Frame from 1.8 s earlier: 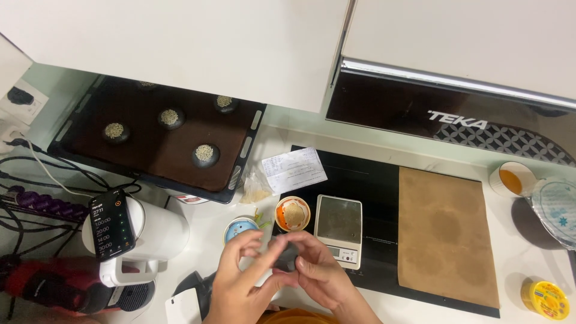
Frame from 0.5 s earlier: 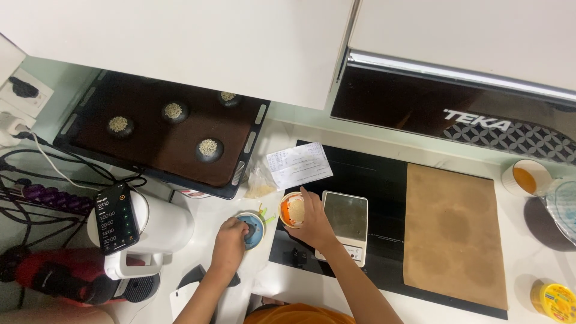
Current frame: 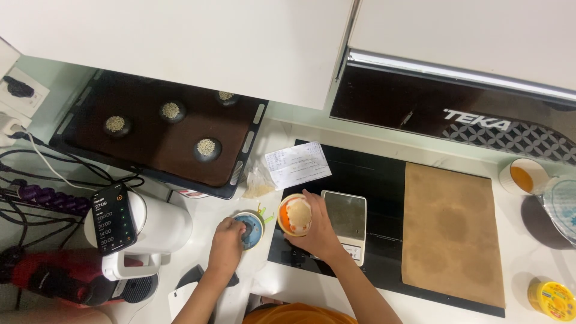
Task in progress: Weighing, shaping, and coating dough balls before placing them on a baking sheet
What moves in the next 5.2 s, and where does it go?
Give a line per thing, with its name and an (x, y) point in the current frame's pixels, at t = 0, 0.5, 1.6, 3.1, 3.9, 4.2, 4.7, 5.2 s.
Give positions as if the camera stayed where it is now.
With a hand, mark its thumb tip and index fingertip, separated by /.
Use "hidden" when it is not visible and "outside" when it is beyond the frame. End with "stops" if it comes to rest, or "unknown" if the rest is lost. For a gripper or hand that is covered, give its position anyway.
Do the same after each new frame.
black dough ball with sesame topping: (245, 231) (244, 230) (294, 225) (398, 196) (424, 187) (431, 184) stops
orange bowl of sesame seeds: (295, 215) (289, 225) stops
left hand: (237, 231)/(243, 232) (237, 232)/(242, 229) (287, 226)/(290, 229) (314, 229)/(323, 225) (294, 261)/(296, 256) (294, 263)/(295, 258) (282, 280)/(288, 271) (276, 285)/(283, 273)
right hand: (286, 234)/(305, 192) (279, 245)/(298, 201) (281, 242)/(299, 203) (390, 205)/(395, 189) (427, 185)/(428, 181) (422, 189)/(427, 183) (447, 188)/(458, 170) (423, 194)/(444, 171)

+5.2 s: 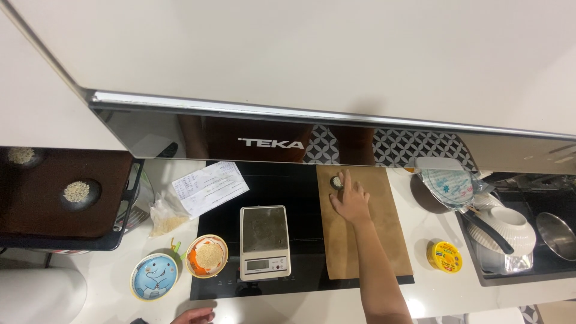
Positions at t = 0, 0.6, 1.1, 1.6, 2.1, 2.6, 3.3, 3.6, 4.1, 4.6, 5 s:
left hand: outside/(215, 308) outside/(215, 307) outside/(213, 309) outside/(214, 309) (199, 322)/(206, 311) (192, 316)/(191, 290) (203, 298)/(197, 261) (203, 294)/(197, 259) (202, 293)/(201, 268) (202, 290)/(200, 268) (202, 292)/(202, 284)
right hand: (331, 195)/(344, 171) (326, 196)/(337, 174) (338, 184)/(345, 171) (362, 177)/(350, 172) (259, 216)/(253, 208) (198, 246)/(189, 257) (210, 242)/(195, 258) (209, 242)/(195, 257) (204, 243)/(197, 258) (203, 243)/(196, 258) (206, 242)/(191, 265)

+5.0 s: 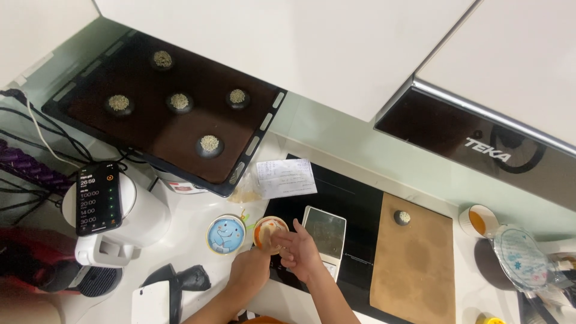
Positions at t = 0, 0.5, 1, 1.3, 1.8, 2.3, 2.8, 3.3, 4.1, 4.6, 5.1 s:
white dough scraper: (151, 303) (151, 303) (151, 303) (151, 303) (153, 306) (183, 270) (179, 274) (186, 299) (164, 309) (189, 280) (166, 297)
black dough portion: (194, 278) (194, 278) (194, 278) (194, 278) (189, 279) (202, 278) (249, 263) (323, 228) stops
left hand: (265, 262)/(266, 254) (265, 255)/(273, 235) (269, 251)/(269, 232) (260, 251)/(262, 242) (165, 306)/(130, 299) (183, 283)/(180, 271) (185, 268)/(170, 262) (185, 314)/(180, 261) (171, 303)/(158, 304) (187, 274)/(187, 275) (169, 291)/(159, 295)
right hand: (294, 218)/(273, 233) (292, 220)/(275, 230) (278, 229)/(279, 239) (271, 238)/(270, 232) (193, 289)/(184, 271) (195, 286)/(194, 279) (249, 272)/(246, 248) (268, 247)/(265, 242) (196, 264)/(179, 261) (196, 270)/(195, 271) (310, 228)/(312, 219)

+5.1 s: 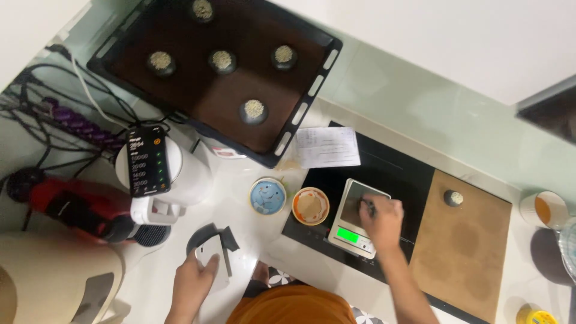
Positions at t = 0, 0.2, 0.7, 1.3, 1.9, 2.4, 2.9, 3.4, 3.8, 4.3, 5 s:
white dough scraper: (213, 260) (207, 255) (215, 238) (228, 260) (358, 224) (399, 211) (345, 239) (219, 252) (233, 258) (239, 232) (242, 253)
small black dough strip: (229, 238) (229, 238) (228, 229) (244, 245) (260, 252) (260, 252) (260, 252) (239, 246) (245, 245) (265, 239) (264, 244)
left hand: (216, 255)/(207, 257) (210, 250)/(200, 243) (219, 232)/(215, 225) (227, 254)/(211, 251) (346, 224)/(339, 219) (382, 220)/(384, 211) (343, 230)/(330, 213) (220, 246)/(207, 239) (232, 252)/(222, 250) (241, 237)/(234, 240) (238, 249)/(230, 245)
right hand: (356, 206)/(359, 197) (313, 211)/(318, 193) (235, 246)/(229, 228) (245, 251)/(244, 240) (377, 218)/(382, 212) (386, 225)/(389, 221) (381, 236)/(377, 232) (247, 243)/(241, 236) (249, 247)/(247, 233) (269, 238)/(267, 230) (260, 241)/(252, 232)

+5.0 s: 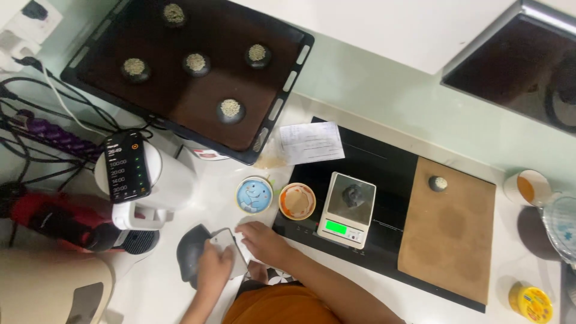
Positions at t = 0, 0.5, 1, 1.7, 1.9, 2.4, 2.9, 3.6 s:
white dough scraper: (229, 251) (227, 244) (222, 241) (215, 244) (217, 241) hidden hidden hidden
black dough portion: (353, 196) (353, 196) (353, 196) (353, 196) (353, 196) (354, 195) (349, 226) (293, 231)
small black dough strip: (251, 241) (251, 245) (238, 244) (238, 244) (238, 244) hidden hidden hidden
left hand: (226, 248)/(219, 246) (223, 240)/(213, 238) (220, 240)/(208, 234) (220, 248)/(191, 237) (297, 235)/(292, 216) (368, 201)/(370, 201) (403, 240)/(392, 213) (330, 234)/(322, 238)
right hand: (247, 239)/(238, 231) (253, 245)/(244, 239) (347, 209)/(348, 201) (257, 252)/(243, 233) (338, 228)/(332, 219) (374, 231)/(370, 234) (425, 210)/(369, 187) (413, 206)/(429, 197)

